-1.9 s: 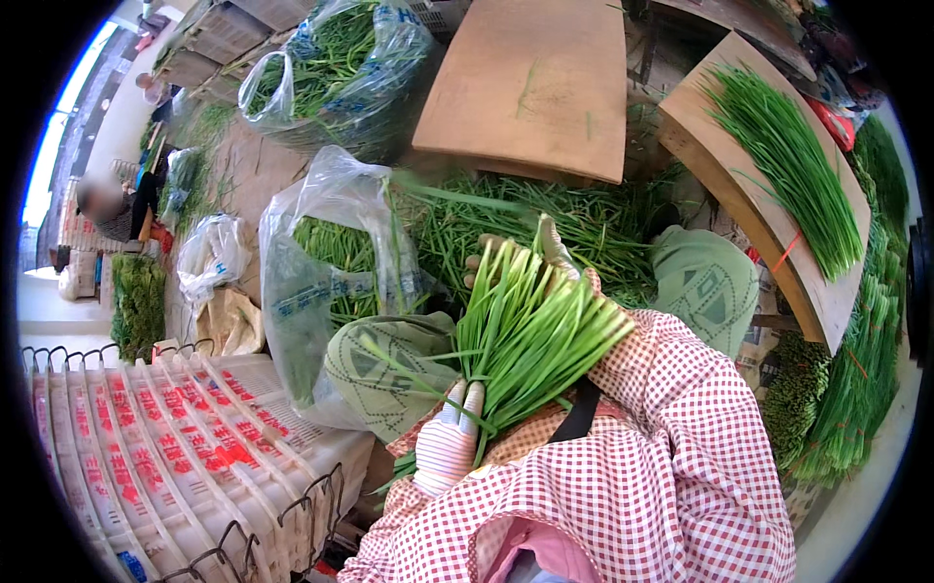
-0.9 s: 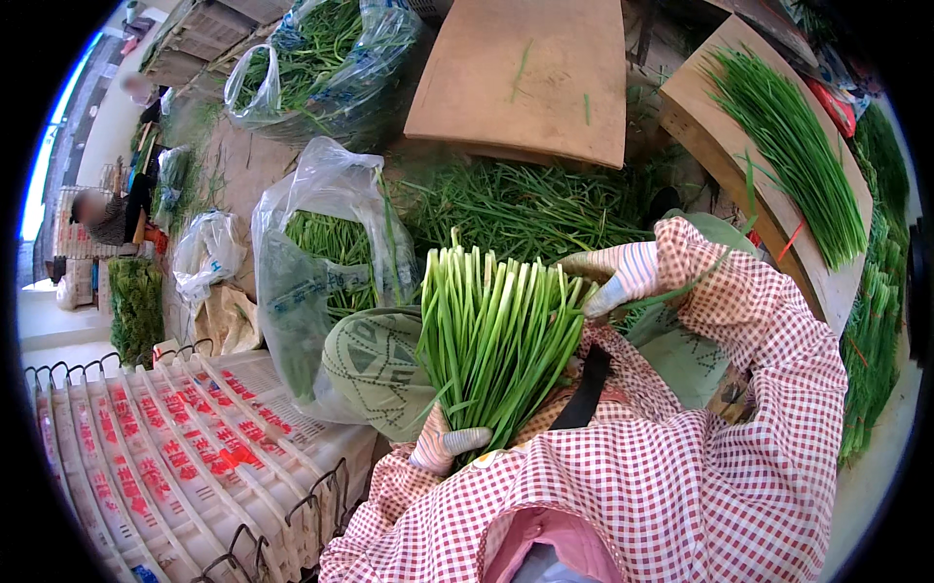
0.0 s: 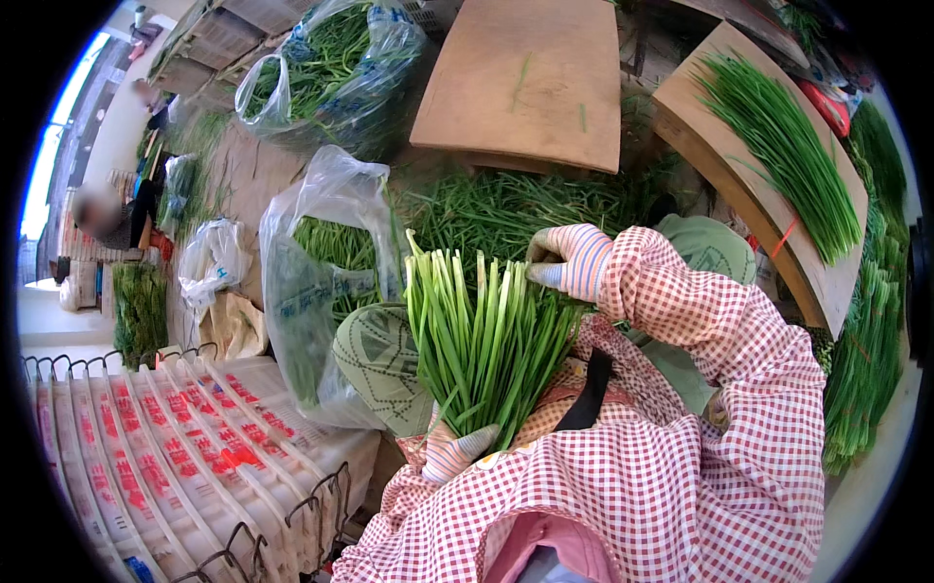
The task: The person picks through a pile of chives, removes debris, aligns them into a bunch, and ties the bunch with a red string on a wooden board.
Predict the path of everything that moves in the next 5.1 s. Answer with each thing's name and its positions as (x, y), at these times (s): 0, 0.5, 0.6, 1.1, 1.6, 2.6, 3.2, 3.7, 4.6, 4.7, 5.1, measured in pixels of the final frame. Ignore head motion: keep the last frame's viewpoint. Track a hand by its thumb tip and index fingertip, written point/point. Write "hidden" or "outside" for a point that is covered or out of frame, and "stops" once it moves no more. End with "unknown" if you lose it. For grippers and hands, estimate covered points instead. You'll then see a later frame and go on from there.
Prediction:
bunch of green chives: (482, 347) (472, 348) (469, 347) (473, 344) (493, 343) (506, 335) (508, 342) stops
left hand: (500, 431)/(470, 378) (488, 423)/(461, 379) (490, 421)/(463, 378) (495, 423)/(462, 383) (501, 425)/(484, 379) (510, 413)/(496, 367) (472, 380)/(494, 372) (495, 407)/(498, 388) (501, 430)/(483, 386) (501, 426)/(485, 380) (507, 431)/(482, 382)
right hand: (533, 271)/(535, 261) (563, 291)/(555, 270) (547, 312)/(539, 281) (540, 294)/(552, 285) (570, 243)/(571, 234) (492, 282)/(491, 272) (550, 222)/(569, 208) (491, 267)/(495, 271) (476, 262)/(472, 264) (482, 258)/(480, 256) (596, 217)/(599, 192)

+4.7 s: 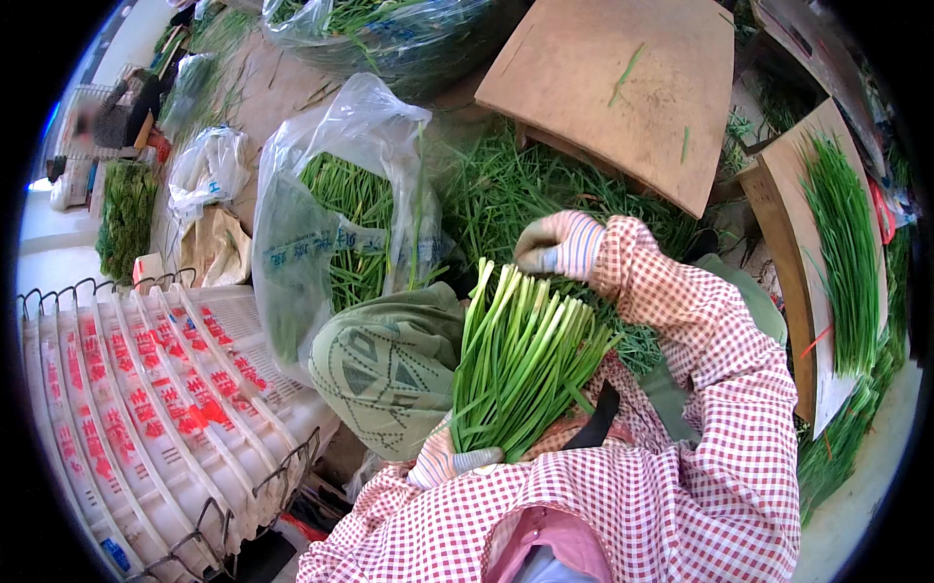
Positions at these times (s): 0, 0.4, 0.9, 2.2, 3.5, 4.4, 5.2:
bunch of green chives: (520, 367) (521, 374) (512, 386) (552, 417) (579, 433) (564, 403) (591, 448)
left hand: (499, 458)/(490, 401) (503, 462)/(488, 404) (496, 472)/(489, 415) (486, 463)/(511, 437) (481, 492)/(511, 410) (519, 472)/(562, 380) (582, 490)/(623, 425)
right hand: (523, 268)/(518, 260) (646, 243)/(655, 214) (565, 219)/(568, 207) (718, 295)/(658, 353) (679, 330)/(625, 298) (752, 361)/(720, 298) (615, 418)/(632, 374)

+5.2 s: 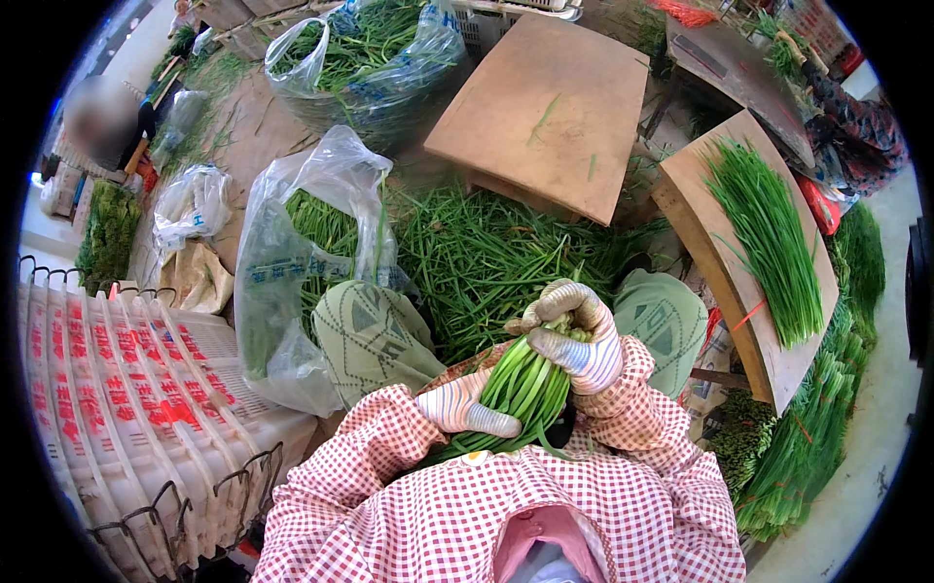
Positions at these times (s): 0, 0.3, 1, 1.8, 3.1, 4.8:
bunch of green chives: (522, 386) (534, 387) (528, 252) (554, 138) (568, 139) (483, 123)
left hand: (522, 430)/(556, 383) (531, 439)/(567, 397) (620, 418)/(630, 365) (578, 225)/(577, 215) (527, 220)/(552, 210) (489, 228)/(507, 204)
right hand: (534, 346)/(539, 306) (554, 341)/(550, 305) (606, 145)/(613, 113) (619, 220)/(593, 199) (684, 225)/(658, 236) (691, 209)/(685, 198)

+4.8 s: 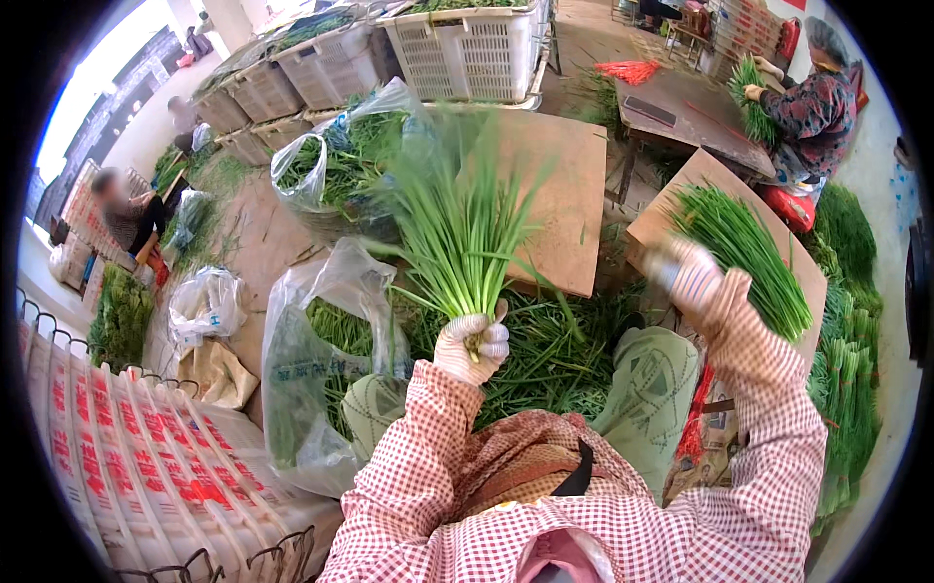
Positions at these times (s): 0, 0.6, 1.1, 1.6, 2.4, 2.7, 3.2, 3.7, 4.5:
bunch of green chives: (460, 233) (497, 271) (491, 301) (479, 286) (511, 285) (493, 298) (502, 228) (539, 254) (525, 274)
left hand: (477, 320)/(490, 297) (481, 392)/(509, 359) (469, 432)/(508, 387) (433, 428)/(492, 381) (475, 422)/(520, 387) (469, 440)/(501, 393) (492, 317)/(476, 296) (531, 368)/(499, 324) (526, 354)/(532, 351)
right hand: (643, 265)/(640, 255) (522, 345)/(526, 333) (542, 332)/(537, 293) (599, 273)/(593, 275) (525, 360)/(522, 307) (551, 325)/(554, 315) (506, 371)/(500, 376) (512, 318)/(516, 310) (541, 317)/(524, 317)

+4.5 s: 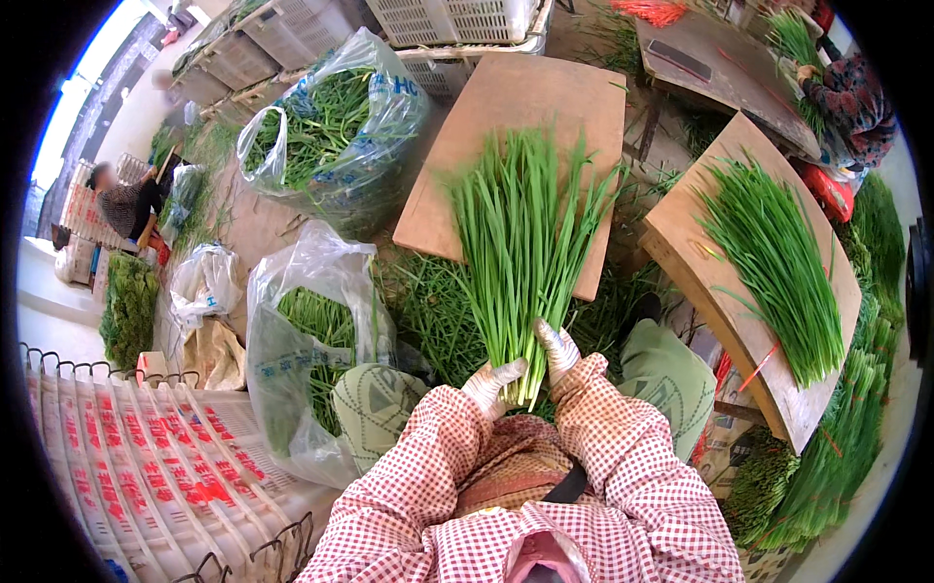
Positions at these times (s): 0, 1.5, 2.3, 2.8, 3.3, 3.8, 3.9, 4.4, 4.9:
bunch of green chives: (525, 262) (676, 106) (428, 315) (391, 355) (271, 398) (284, 380) (302, 370) (305, 364) (352, 353)
left hand: (519, 363)/(531, 351) (581, 223)/(557, 180) (438, 328)/(459, 285) (388, 358)/(408, 288) (245, 398)/(246, 338) (269, 362)/(278, 341) (295, 353)/(304, 331) (298, 348)/(308, 329) (389, 356)/(388, 319)
right hand: (541, 320)/(523, 311) (567, 202)/(574, 158) (451, 280)/(470, 260) (510, 407)/(512, 380) (532, 392)/(524, 379) (428, 470)/(395, 422) (430, 466)/(390, 432) (466, 477)/(461, 454) (508, 482)/(544, 341)

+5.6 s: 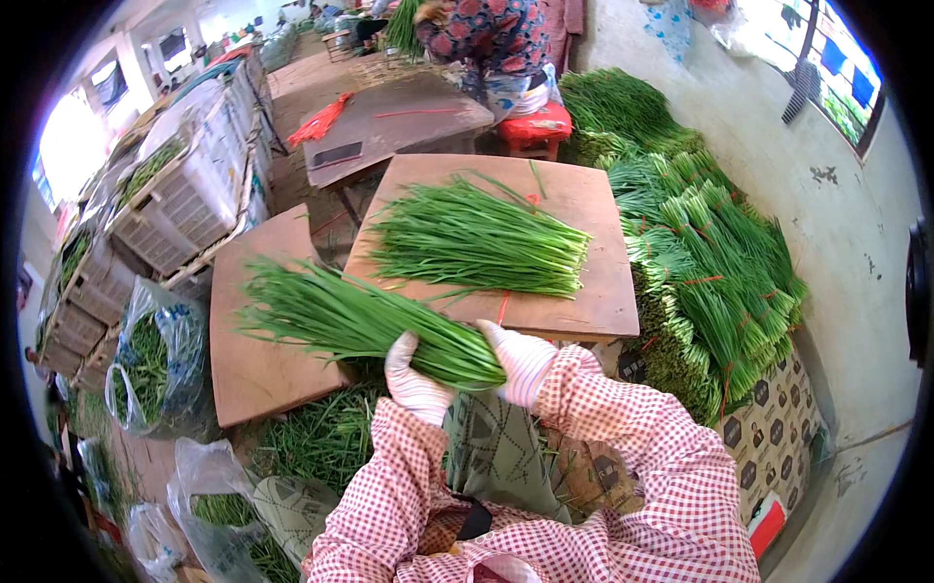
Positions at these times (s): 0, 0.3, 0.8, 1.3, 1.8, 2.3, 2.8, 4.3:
bunch of green chives: (379, 324) (453, 272) (487, 255) (470, 255) (473, 249) (474, 253) (467, 257) (478, 271)
left hand: (410, 332)/(421, 312) (439, 256)/(450, 245) (453, 218)/(419, 172) (536, 297)/(549, 225) (524, 298)/(537, 232) (535, 298)/(541, 234) (539, 296)/(540, 237) (521, 271)/(527, 226)
right hand: (492, 379)/(479, 321) (562, 296)/(534, 256) (549, 237)/(553, 242) (564, 281)/(549, 244) (622, 241)/(618, 238) (574, 206)/(585, 196) (549, 226)/(552, 211) (544, 287)/(539, 228)

